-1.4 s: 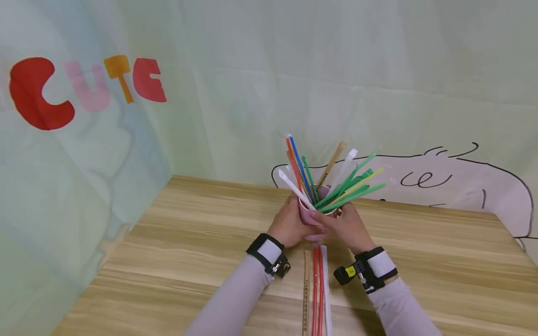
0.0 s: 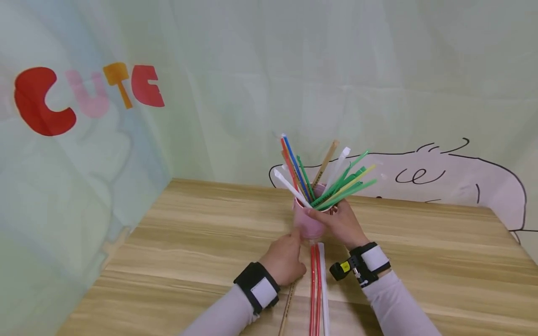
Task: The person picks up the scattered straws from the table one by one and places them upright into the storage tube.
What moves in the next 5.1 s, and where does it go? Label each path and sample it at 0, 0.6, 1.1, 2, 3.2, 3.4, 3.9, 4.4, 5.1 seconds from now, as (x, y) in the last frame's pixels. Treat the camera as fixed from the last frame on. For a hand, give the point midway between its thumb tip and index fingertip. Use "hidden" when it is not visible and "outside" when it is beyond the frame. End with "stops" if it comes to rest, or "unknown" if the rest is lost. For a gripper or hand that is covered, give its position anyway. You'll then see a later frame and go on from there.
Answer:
brown paper-wrapped straw: (288, 301) (290, 225) (268, 174) (295, 191) stops
left hand: (289, 248) (262, 182) (235, 153) (274, 183) (304, 202) stops
right hand: (299, 198) (299, 199) (300, 199) (299, 198) (297, 200) (298, 200) (302, 196) (319, 229) (314, 260)

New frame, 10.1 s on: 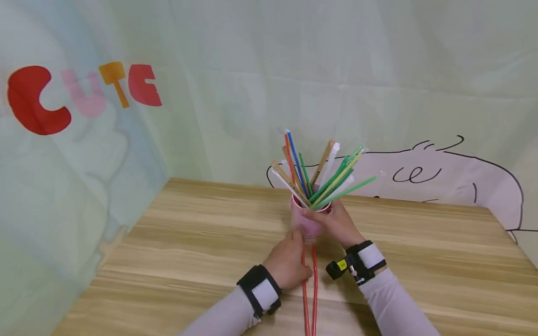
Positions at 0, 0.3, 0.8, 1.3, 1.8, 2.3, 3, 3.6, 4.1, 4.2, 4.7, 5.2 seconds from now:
red straw in clear wrapper: (305, 293) (288, 295) (287, 260) (259, 169) (285, 187) stops
red straw in clear wrapper: (316, 291) (316, 291) (316, 291) (316, 291) (316, 291) (316, 291) (316, 291) (316, 291) (315, 288) (315, 288) (328, 288) (349, 261)
left hand: (295, 250) (290, 249) (273, 209) (226, 154) (266, 177) (271, 190) (301, 206) (301, 207) stops
right hand: (295, 198) (294, 199) (294, 199) (295, 200) (295, 199) (296, 199) (296, 200) (309, 207) (306, 261) (305, 265) (307, 264) (330, 224)

